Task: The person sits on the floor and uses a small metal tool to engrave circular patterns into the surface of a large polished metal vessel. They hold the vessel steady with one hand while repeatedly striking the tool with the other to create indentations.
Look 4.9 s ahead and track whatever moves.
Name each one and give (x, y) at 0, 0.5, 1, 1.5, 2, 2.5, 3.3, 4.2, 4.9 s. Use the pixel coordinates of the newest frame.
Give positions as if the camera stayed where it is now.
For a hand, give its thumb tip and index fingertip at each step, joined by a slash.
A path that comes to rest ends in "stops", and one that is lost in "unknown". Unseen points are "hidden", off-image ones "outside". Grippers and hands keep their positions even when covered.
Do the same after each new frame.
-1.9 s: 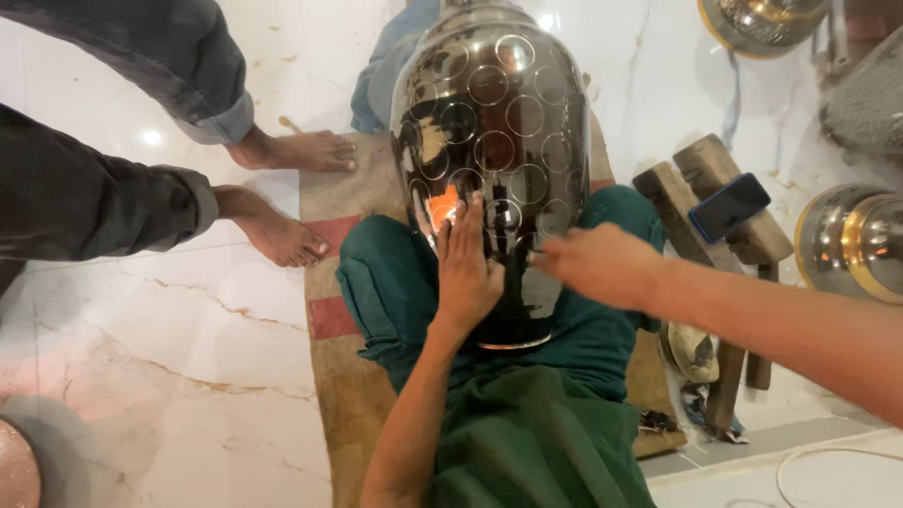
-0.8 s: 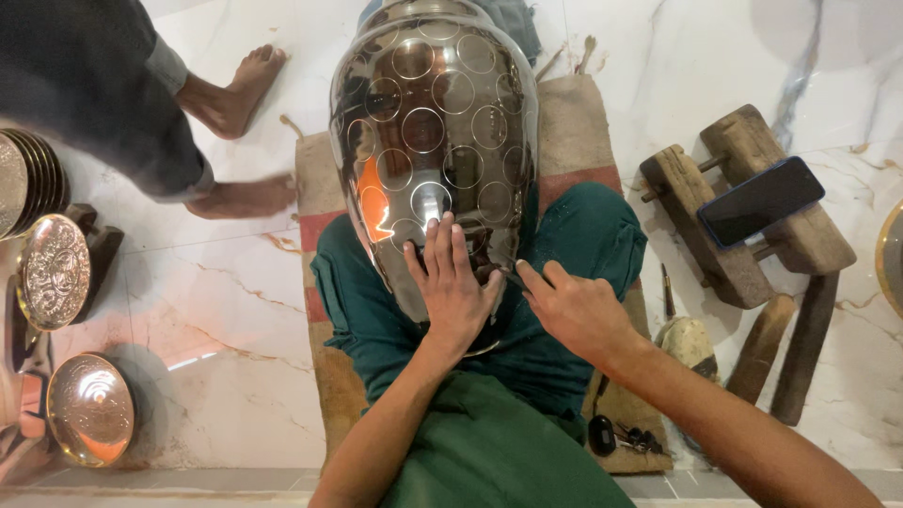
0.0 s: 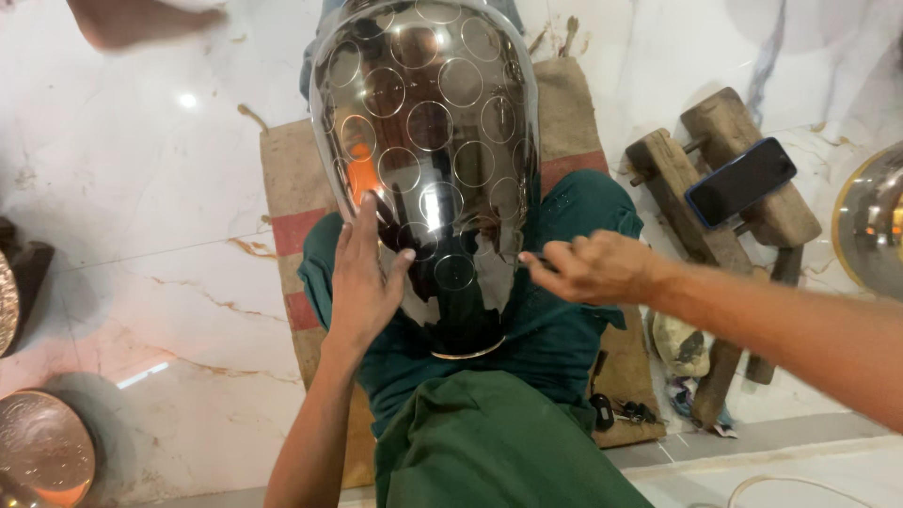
large polished metal vase: (432, 155) (434, 161) (430, 166) (426, 171) (423, 171) (421, 172) (414, 183) (446, 161) (446, 181)
small metal divider compass: (522, 258) (536, 268) (542, 274) (544, 322) (501, 315) (492, 310) (529, 284) (615, 182) (610, 185)
left hand: (409, 251)/(366, 194) (426, 261)/(383, 196) (415, 260)/(377, 198) (487, 320)/(437, 258) (493, 308)/(430, 267) (492, 307)/(430, 267) (460, 313)/(413, 259) (316, 234)/(348, 218) (333, 222)/(378, 235)
right hand: (546, 273)/(528, 256) (553, 266)/(559, 268) (568, 287)/(544, 280) (546, 341)/(549, 295) (513, 345)/(510, 310) (526, 330)/(502, 309) (542, 290)/(557, 304) (600, 179)/(610, 152) (538, 189)/(540, 175)

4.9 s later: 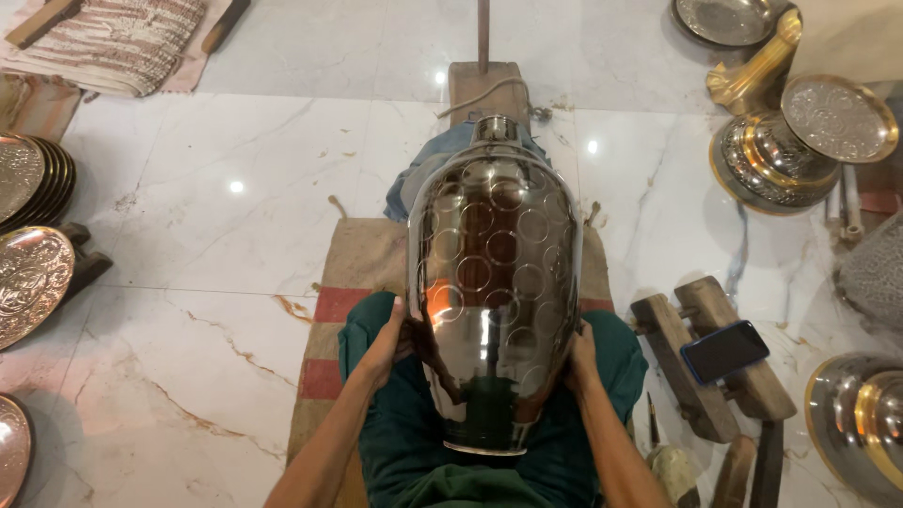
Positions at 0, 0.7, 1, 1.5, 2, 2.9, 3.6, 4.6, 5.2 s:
small metal divider compass: (623, 318) (618, 321) (631, 356) (519, 349) (515, 346) (534, 362) (531, 362) (537, 397) (553, 398)
left hand: (396, 295)/(424, 317) (394, 323)/(410, 330) (430, 354)/(401, 316) (517, 361)/(458, 294) (521, 362)/(464, 297) (424, 344)/(400, 304) (429, 339)/(417, 308) (526, 409)/(482, 336) (463, 382)/(449, 335)
right hand: (563, 310)/(564, 301) (606, 331)/(620, 313) (616, 372)/(634, 341) (533, 377)/(526, 330) (557, 375)/(529, 335) (536, 364)/(564, 395) (590, 385)/(588, 376) (564, 428)/(550, 389) (559, 426)/(560, 388)

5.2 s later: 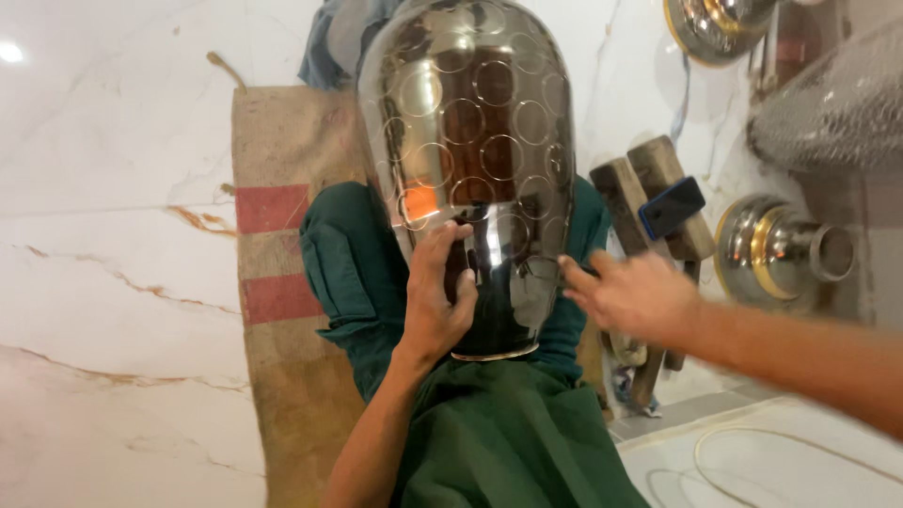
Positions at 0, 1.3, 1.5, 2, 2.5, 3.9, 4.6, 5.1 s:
small metal divider compass: (559, 272) (601, 252) (596, 287) (584, 321) (558, 451) (597, 201) (599, 214) (557, 326)
left hand: (467, 271)/(453, 222) (497, 277)/(492, 244) (495, 280)/(500, 252) (433, 280)/(433, 289) (354, 309)/(318, 287) (318, 192)/(315, 181) (371, 201)/(325, 176) (529, 322)/(510, 269)
right hand: (569, 299)/(564, 261) (589, 272)/(575, 217) (604, 313)/(603, 270) (588, 342)/(589, 307) (599, 467)/(586, 442) (610, 194)/(586, 188) (588, 228)/(603, 205) (568, 352)/(567, 317)

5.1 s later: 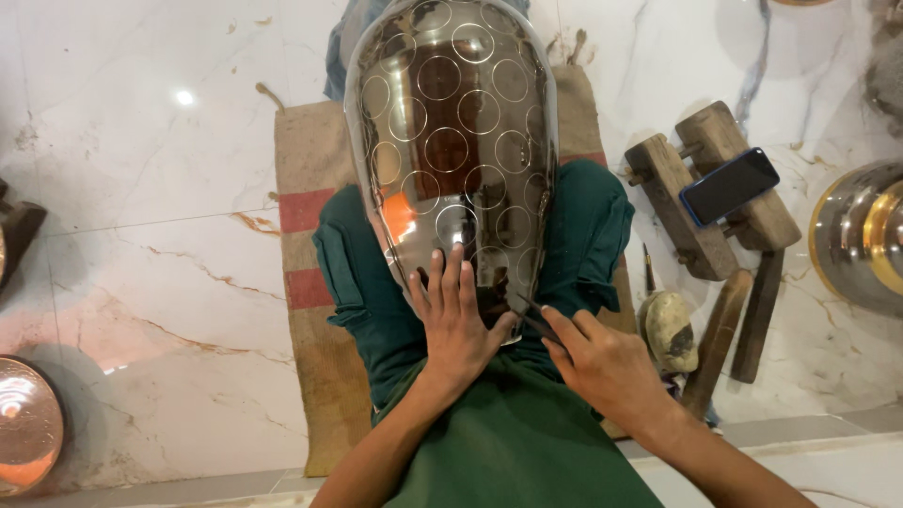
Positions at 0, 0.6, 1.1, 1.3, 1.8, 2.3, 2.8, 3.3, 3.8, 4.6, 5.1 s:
large polished metal vase: (453, 158) (453, 156) (453, 157) (454, 154) (455, 150) (459, 154) (470, 172) (469, 192) (451, 186) (447, 150) (452, 149)
small metal divider compass: (539, 320) (528, 310) (512, 304) (547, 313) (553, 299) (546, 310) (612, 156) (585, 139) (586, 171) (588, 239) (494, 217)
left hand: (514, 315)/(466, 262) (512, 309)/(463, 257) (451, 303)/(427, 251) (460, 303)/(434, 248) (459, 302)/(435, 246) (406, 275)/(389, 244) (312, 121)/(340, 124) (329, 123)/(381, 142) (318, 128)/(347, 146) (425, 237)/(378, 189) (491, 227)/(412, 170)
right hand: (550, 349)/(549, 311) (546, 343)/(538, 300) (557, 320)/(538, 307) (536, 336)/(540, 298) (557, 314)/(576, 296) (582, 338)/(538, 312) (586, 158)/(595, 148) (567, 120)/(561, 134) (526, 126)/(525, 134) (582, 264)/(597, 219) (510, 244)/(502, 196)

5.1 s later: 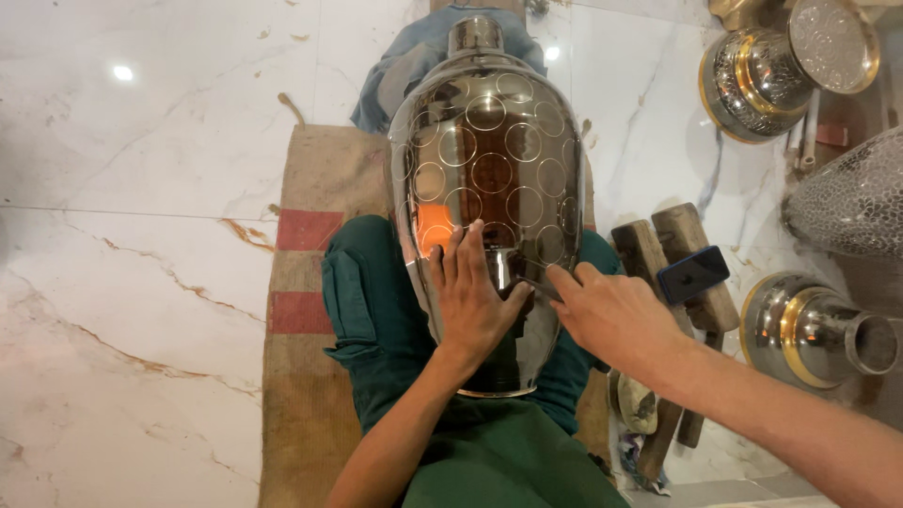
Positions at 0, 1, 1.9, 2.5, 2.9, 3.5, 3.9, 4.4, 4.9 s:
small metal divider compass: (543, 281) (539, 272) (539, 296) (591, 335) (558, 327) (549, 318) (560, 316) (566, 324) (542, 318)
left hand: (526, 286)/(473, 225) (445, 281)/(420, 227) (391, 283)/(373, 252) (537, 338)/(509, 271) (527, 327)/(495, 271) (534, 328)/(500, 272) (493, 333)/(483, 288) (450, 324)/(442, 298) (488, 328)/(487, 299)
right hand: (556, 308)/(552, 263) (574, 299)/(558, 277) (583, 329)/(579, 317) (595, 356)/(596, 316) (572, 356)/(567, 316) (587, 351)/(563, 314) (584, 345)/(564, 311) (567, 326)/(579, 326) (587, 347)/(562, 337)

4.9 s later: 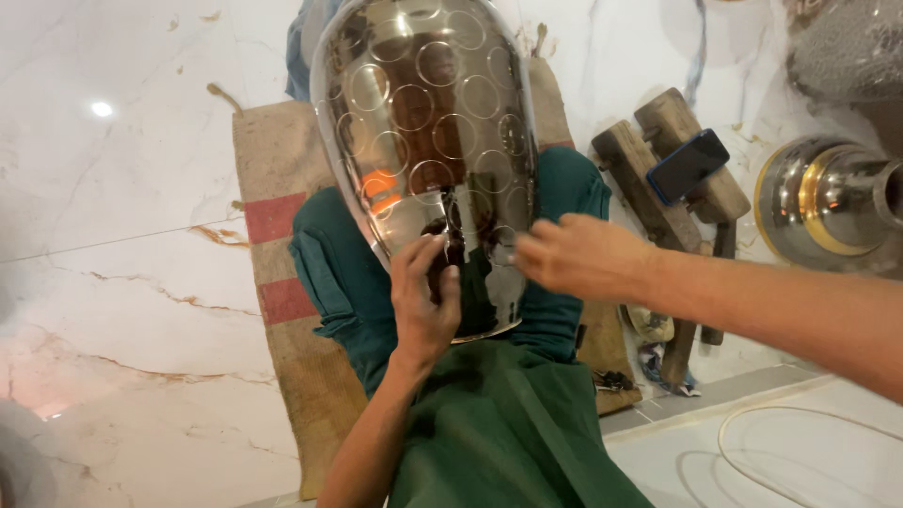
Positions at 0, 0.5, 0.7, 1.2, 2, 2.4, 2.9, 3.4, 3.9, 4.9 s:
large polished metal vase: (430, 150) (439, 146) (441, 146) (442, 146) (422, 151) (429, 149) (425, 149) (438, 168) (438, 166) (427, 141)
small metal divider compass: (514, 246) (534, 302) (528, 297) (504, 294) (539, 282) (541, 293) (584, 119) (547, 112) (538, 133) (510, 200)
left hand: (450, 268)/(437, 238) (505, 302)/(482, 242) (500, 297)/(476, 242) (503, 305)/(476, 244) (387, 291)/(364, 269) (361, 271)/(337, 250) (272, 144)/(315, 142) (292, 140)/(345, 148) (315, 125)/(339, 149) (500, 218)/(429, 157)
right hand: (565, 265)/(538, 260) (546, 327)/(543, 291) (540, 324)/(538, 287) (541, 311)/(532, 301) (548, 291)/(547, 276) (558, 323)/(521, 304) (557, 131)/(569, 107) (532, 107)/(525, 105) (498, 101)/(489, 101) (540, 231)/(519, 185)

